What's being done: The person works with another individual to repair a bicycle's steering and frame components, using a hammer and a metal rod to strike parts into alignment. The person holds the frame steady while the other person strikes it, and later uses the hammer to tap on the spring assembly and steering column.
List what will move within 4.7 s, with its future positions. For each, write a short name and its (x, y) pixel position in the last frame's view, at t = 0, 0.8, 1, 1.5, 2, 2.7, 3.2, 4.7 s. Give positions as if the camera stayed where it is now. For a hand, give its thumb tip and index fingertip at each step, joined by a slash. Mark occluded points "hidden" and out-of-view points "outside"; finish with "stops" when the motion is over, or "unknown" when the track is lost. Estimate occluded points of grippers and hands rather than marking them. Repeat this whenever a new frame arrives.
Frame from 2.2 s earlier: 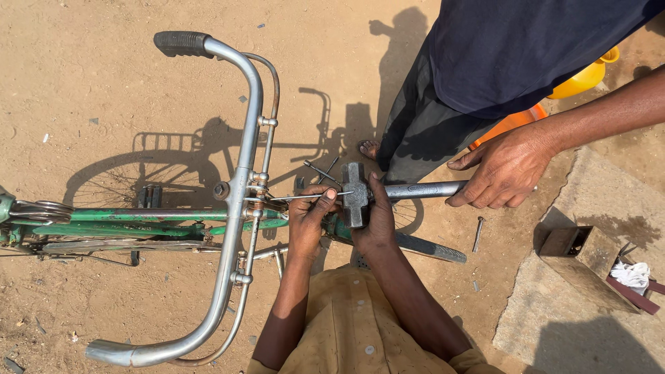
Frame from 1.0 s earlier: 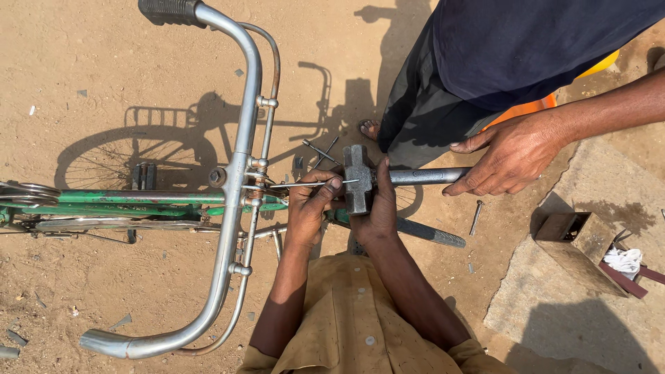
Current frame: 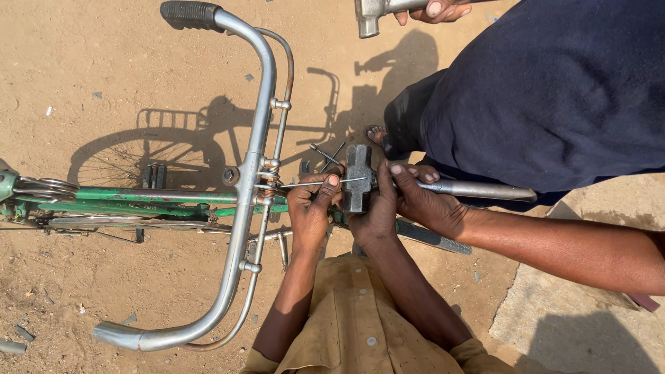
heavy hammer with long steel handle: (400, 182) (419, 180) (419, 178) (409, 175) (405, 176) (405, 180) stops
right hand: (390, 162)/(351, 161) (402, 163)/(364, 148) (406, 164)/(366, 151) (417, 168)/(363, 153) (424, 166)/(363, 151) (423, 165)/(367, 152) (426, 171)/(368, 152) (423, 171)/(369, 152)

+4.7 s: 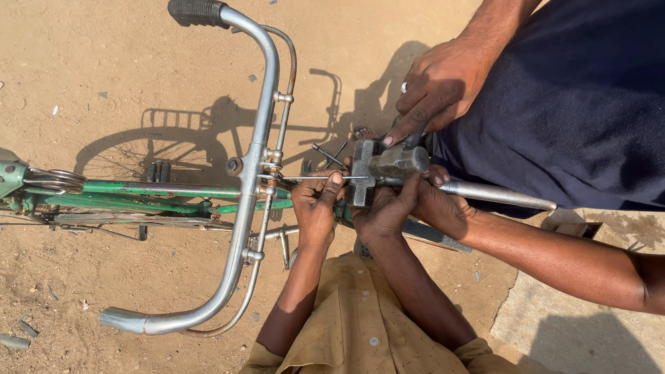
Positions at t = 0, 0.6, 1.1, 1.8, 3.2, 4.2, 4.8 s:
right hand: (423, 168)/(369, 150) (410, 166)/(362, 165) (397, 171)/(363, 171) (396, 172)/(370, 166) (398, 169)/(364, 158) (414, 171)/(367, 155) (423, 175)/(369, 155)

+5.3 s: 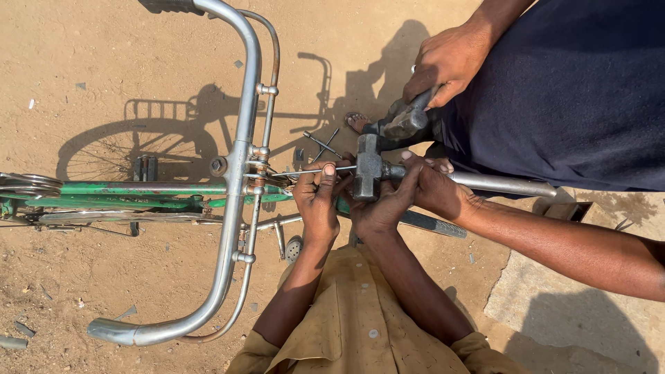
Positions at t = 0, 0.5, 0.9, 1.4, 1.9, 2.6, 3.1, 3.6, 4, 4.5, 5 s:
green bicycle with chrome handlebar: (231, 190) (231, 190) (231, 190) (231, 190) (231, 190) (243, 193) (242, 196) (248, 198) (245, 203) (254, 198) (267, 180)
heavy hammer with long steel handle: (403, 172) (424, 184) (457, 199) (486, 184) (536, 152) (536, 152) hidden hidden hidden hidden hidden
thin metal brake rod: (314, 170) (316, 184) (301, 203) (254, 197) (246, 193) (281, 193) (268, 197) (264, 197) (269, 201) (276, 201) hidden
left hand: (330, 169)/(336, 166) (354, 184)/(359, 186) (346, 210)/(351, 211) (285, 218)/(285, 218) (262, 186)/(257, 188) (126, 358)/(144, 317) (85, 367)/(92, 346) (87, 358)/outside (97, 357)/(92, 356) (175, 304)/(126, 306) (259, 190)/(216, 168)
right hand: (424, 170)/(367, 154) (409, 169)/(387, 170) (438, 185)/(427, 187) (458, 177)/(463, 185) (344, 184)/(341, 175) (291, 199)/(290, 193) (272, 195)/(269, 188) (255, 194)/(257, 188) (263, 198)/(269, 190) (271, 202)/(275, 188) (339, 199)/(338, 169)

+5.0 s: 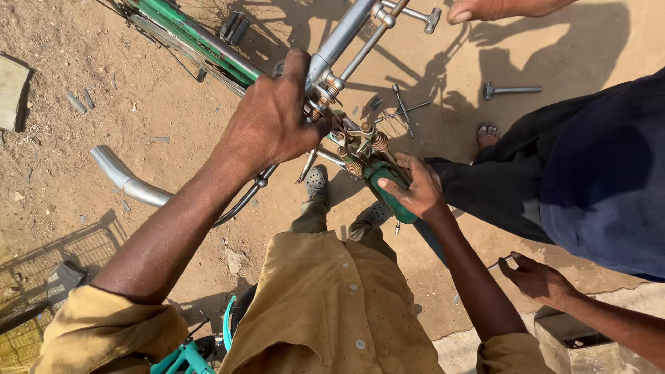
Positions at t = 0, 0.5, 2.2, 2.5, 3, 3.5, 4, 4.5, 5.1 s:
green bicycle with chrome handlebar: (332, 114) (334, 115) (329, 131) (326, 119) (331, 120) (328, 131) stops
left hand: (324, 118)/(300, 68) (322, 116)/(308, 68) (286, 113)/(276, 93) (294, 109)/(277, 86) (298, 117)/(277, 89) (311, 117)/(283, 96) (314, 122)/(283, 101) stops
right hand: (382, 178)/(400, 151) (381, 152)/(381, 145) unknown

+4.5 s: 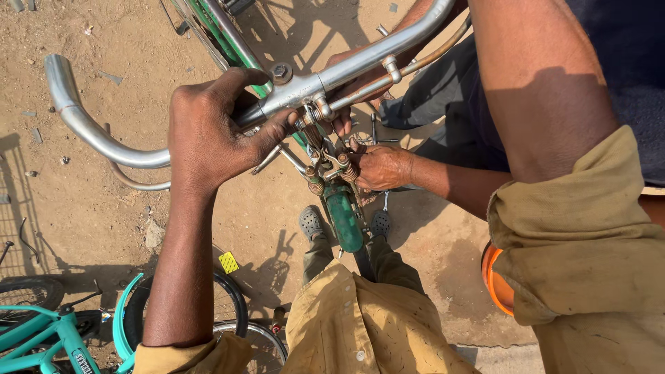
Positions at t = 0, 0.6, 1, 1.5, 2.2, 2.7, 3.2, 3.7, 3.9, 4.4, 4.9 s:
green bicycle with chrome handlebar: (312, 130) (310, 129) (310, 131) (309, 134) (305, 131) (307, 130) (307, 131) (309, 134) (313, 135) (308, 152) (299, 164)
left hand: (292, 116)/(262, 80) (294, 116)/(266, 81) (293, 119)/(264, 83) (295, 120)/(263, 85) (291, 123)/(261, 89) (290, 124)/(262, 89) (289, 124)/(261, 91) (290, 126)/(261, 95) (294, 127)/(265, 95) (294, 132)/(261, 99) (307, 173)/(260, 99)
right hand: (368, 175)/(373, 171) (367, 179)/(368, 170) (367, 172)/(368, 169) (370, 180)/(370, 172) (369, 173)/(366, 169) (371, 179)/(371, 174) (373, 173)/(372, 171) (369, 137)/(359, 146) (373, 129)/(352, 146) (397, 3)/(350, 51) outside

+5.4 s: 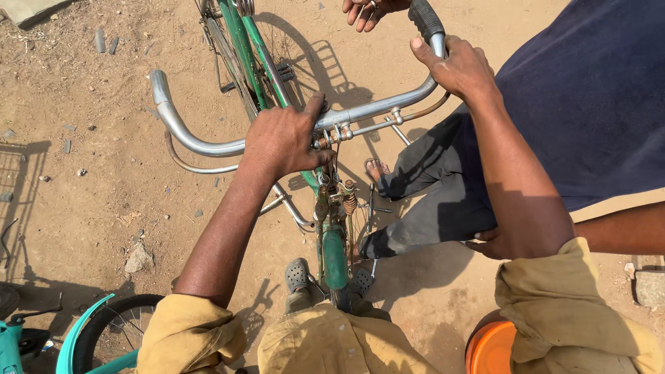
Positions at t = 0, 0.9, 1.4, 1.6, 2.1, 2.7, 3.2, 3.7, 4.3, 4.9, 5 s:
green bicycle with chrome handlebar: (320, 161) (336, 168) (337, 168) (340, 171) (321, 177) (318, 165) (318, 180) (340, 185) (329, 257) (326, 281) (339, 272)
left hand: (329, 160)/(315, 102) (336, 157)/(325, 100) (341, 165)/(321, 112) (342, 163)/(317, 119) (290, 151)/(280, 134) (302, 122)/(293, 108) (305, 130)/(294, 124) (301, 155)/(303, 129) (306, 252)/(271, 233) (252, 270)/(247, 263) (282, 252)/(276, 243)
right hand: (412, 47)/(435, 63) (444, 30)/(437, 51) (458, 24)/(456, 35) (413, 73)/(412, 57) (308, 143)/(333, 118) (318, 143)/(342, 98) (323, 157)/(345, 112) unknown

